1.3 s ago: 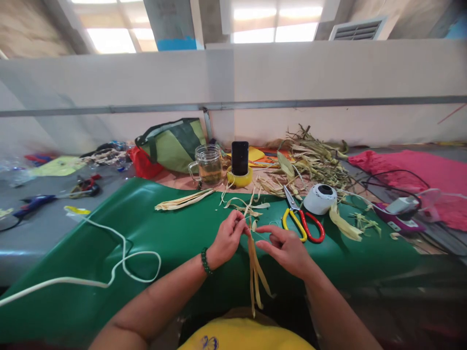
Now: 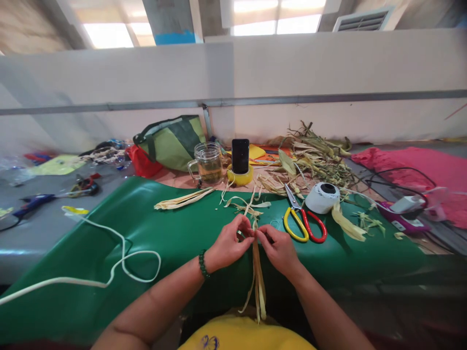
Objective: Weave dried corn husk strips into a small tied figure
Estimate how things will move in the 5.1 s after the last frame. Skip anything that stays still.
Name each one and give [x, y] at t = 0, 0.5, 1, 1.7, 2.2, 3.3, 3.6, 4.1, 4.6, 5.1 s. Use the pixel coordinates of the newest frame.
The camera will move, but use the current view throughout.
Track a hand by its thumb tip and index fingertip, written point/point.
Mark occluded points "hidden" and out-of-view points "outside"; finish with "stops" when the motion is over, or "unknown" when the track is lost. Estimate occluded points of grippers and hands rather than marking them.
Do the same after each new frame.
thin pale thread: hidden hidden hidden [253, 230] [258, 230] [253, 231] [251, 231] [260, 238] [261, 230] [264, 221]
left hand: [254, 238]/[250, 231] [251, 232]/[257, 235] [254, 229]/[251, 241] [247, 230]/[246, 237] [243, 230]/[238, 243] [254, 234]/[254, 244] [251, 232]/[247, 228] [263, 241]/[252, 239] [260, 238]/[256, 231] [257, 232]/[257, 237]
right hand: [257, 231]/[255, 237] [257, 233]/[255, 238] [256, 232]/[254, 238] [256, 232]/[255, 238] [267, 227]/[267, 234] [249, 236]/[250, 235] [257, 231]/[258, 235] [267, 232]/[269, 233] [270, 223]/[271, 227] [271, 212]/[271, 216]

